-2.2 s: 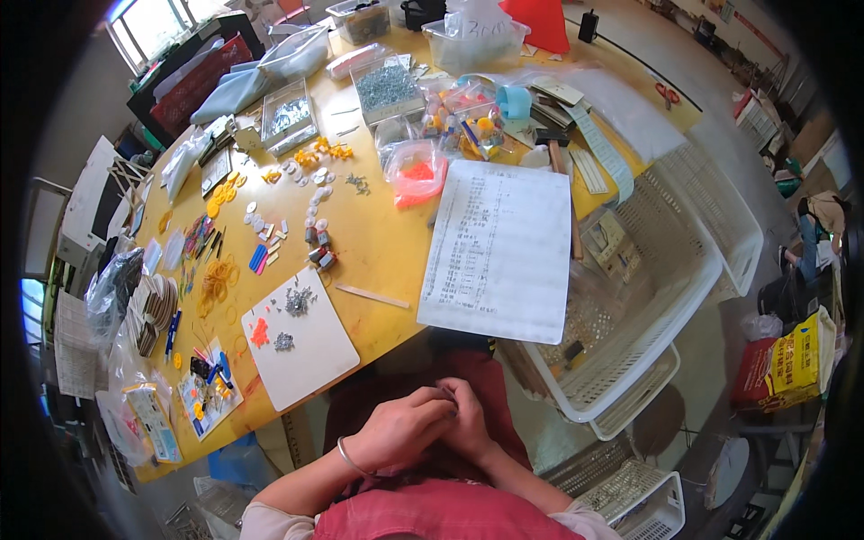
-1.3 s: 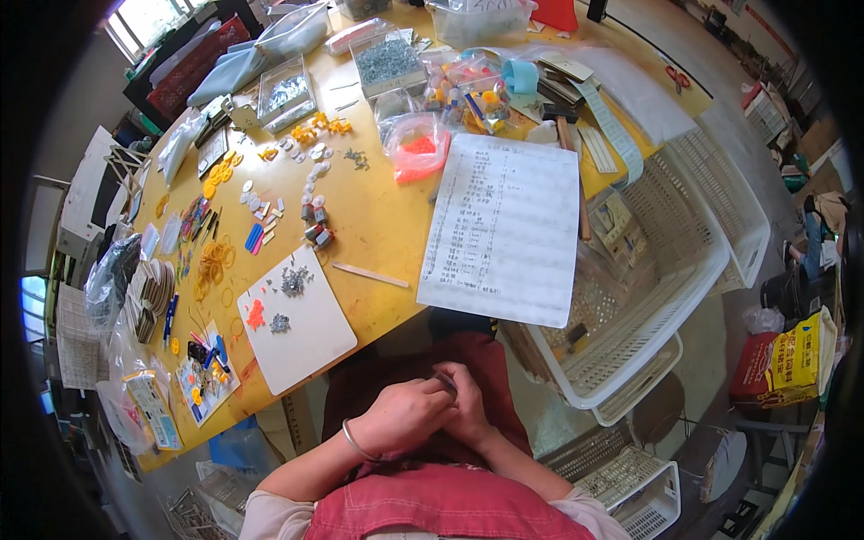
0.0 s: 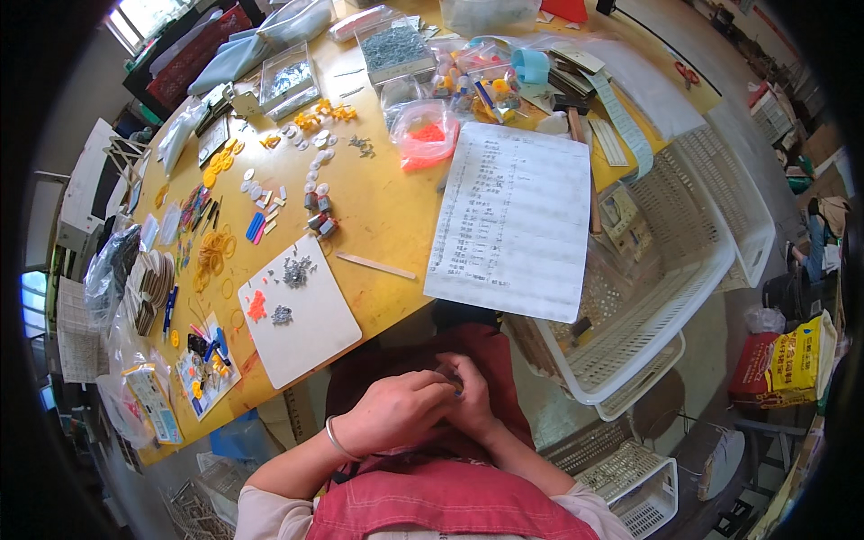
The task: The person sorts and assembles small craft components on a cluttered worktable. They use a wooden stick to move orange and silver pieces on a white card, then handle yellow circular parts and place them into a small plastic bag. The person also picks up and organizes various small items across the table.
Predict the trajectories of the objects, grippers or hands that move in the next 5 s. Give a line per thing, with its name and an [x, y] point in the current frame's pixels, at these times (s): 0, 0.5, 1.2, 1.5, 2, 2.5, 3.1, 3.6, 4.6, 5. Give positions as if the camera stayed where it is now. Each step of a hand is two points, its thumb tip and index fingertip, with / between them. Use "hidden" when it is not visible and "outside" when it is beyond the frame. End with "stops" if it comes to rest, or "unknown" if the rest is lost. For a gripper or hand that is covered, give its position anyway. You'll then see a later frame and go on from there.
left hand: [447, 412]/[454, 396] [432, 367]/[445, 333] [447, 286]/[453, 246] [472, 262]/[473, 224] [266, 180]/[266, 179] [261, 174]/[250, 176] [219, 155]/[224, 157] [327, 162]/[319, 159] [330, 166]/[324, 162] [343, 156]/[339, 151]

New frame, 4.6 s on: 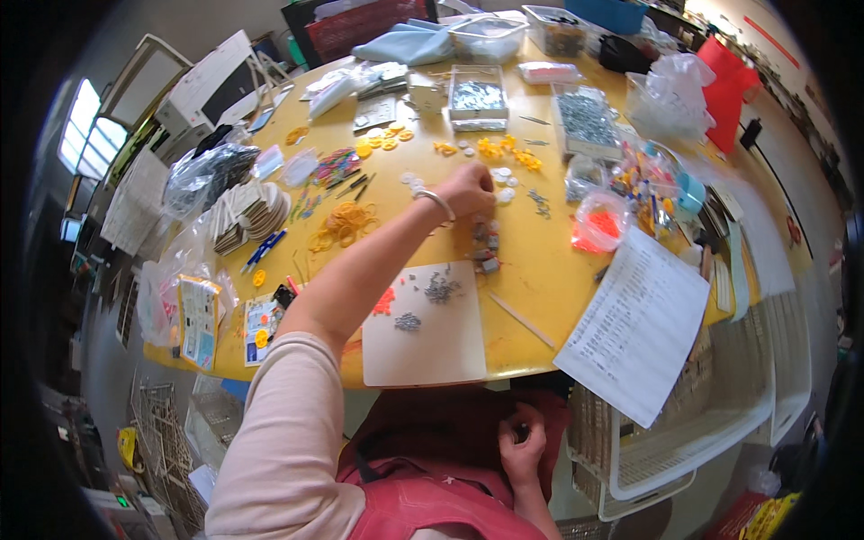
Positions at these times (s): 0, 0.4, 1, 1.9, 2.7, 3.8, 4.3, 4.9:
handful of small mixed craft parts: [520, 432] [518, 431] [514, 431] [509, 432] [516, 433] [518, 433] [508, 444] [501, 449]
bunch of small white plastic discs: hidden hidden hidden hidden [492, 183] hidden [508, 334] [450, 424]
left hand: [493, 200]/[486, 193] [509, 197]/[504, 190] [504, 196]/[500, 185] [488, 184]/[490, 182] [510, 168]/[511, 174] [524, 201]/[509, 195] [529, 311]/[513, 324] [450, 406]/[457, 408]
right hand: [502, 426]/[518, 407] [500, 424]/[516, 406] [496, 423]/[515, 405] [493, 425]/[510, 406] [499, 426]/[516, 409] [501, 425]/[516, 408] [491, 439]/[506, 422] [484, 446]/[501, 428]

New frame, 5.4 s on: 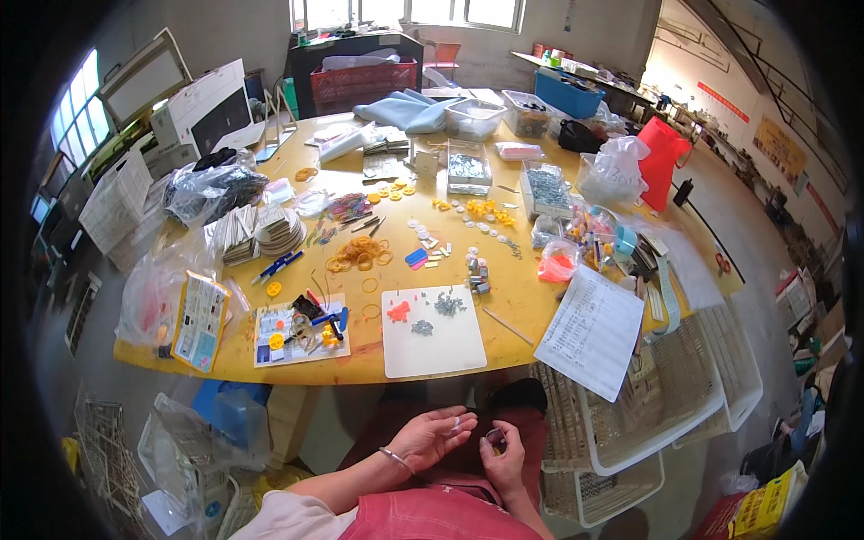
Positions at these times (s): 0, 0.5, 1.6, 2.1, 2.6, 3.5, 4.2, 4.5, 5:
handful of small mixed craft parts: [497, 440] [495, 440] [488, 438] [505, 438] [495, 435] [491, 424] [486, 428] stops
bunch of small white plastic discs: [456, 424] hidden [456, 437] hidden hidden hidden hidden hidden [349, 422]
left hand: [455, 416]/[463, 410] [459, 427]/[470, 424] [458, 427]/[467, 423] [477, 425]/[489, 427] [478, 427]/[486, 432] [404, 419]/[414, 415] [259, 452]/[272, 462] [275, 482]/[279, 480] [345, 414]/[354, 404]
right hand: [481, 440]/[494, 423] [477, 439]/[490, 423] [477, 437]/[490, 420] [490, 437]/[501, 421] [478, 433]/[487, 415] [478, 427]/[478, 410] [470, 428]/[470, 412] [466, 433]/[470, 415] [467, 433]/[478, 415]

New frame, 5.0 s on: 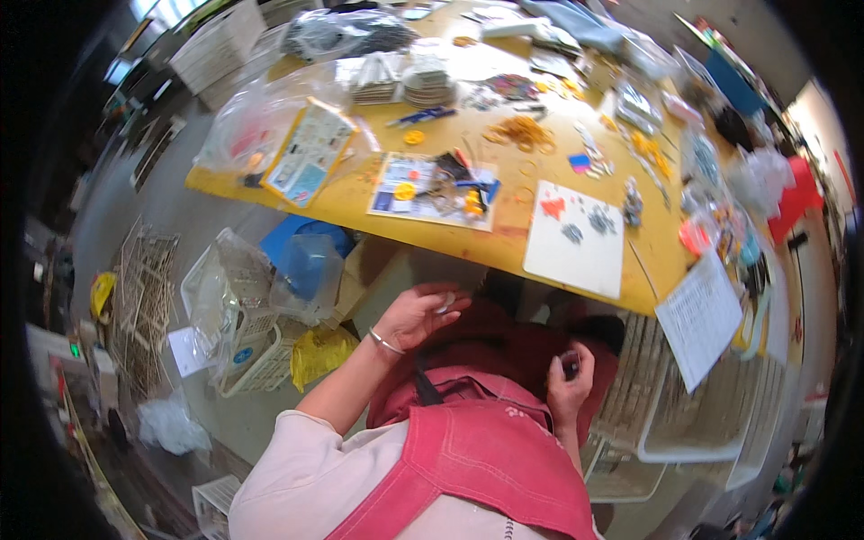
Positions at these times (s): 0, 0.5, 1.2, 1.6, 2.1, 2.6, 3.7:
handful of small mixed craft parts: [570, 366] [569, 371] [590, 362] [600, 368] [612, 376] [605, 373] hidden
bunch of small white plastic discs: [444, 304] [551, 324] [612, 341] [623, 357] [613, 369] hidden hidden
left hand: [446, 293]/[455, 286] [541, 281]/[572, 308] [601, 298]/[626, 323] [619, 319]/[635, 337] [637, 334]/[646, 341] [635, 350]/[641, 350] [661, 192]/[679, 174]
right hand: [555, 359]/[573, 344] [551, 365]/[577, 346] [588, 346]/[609, 339] [596, 349]/[613, 342] [603, 361]/[625, 351] [593, 364]/[616, 357] [579, 360]/[595, 352]

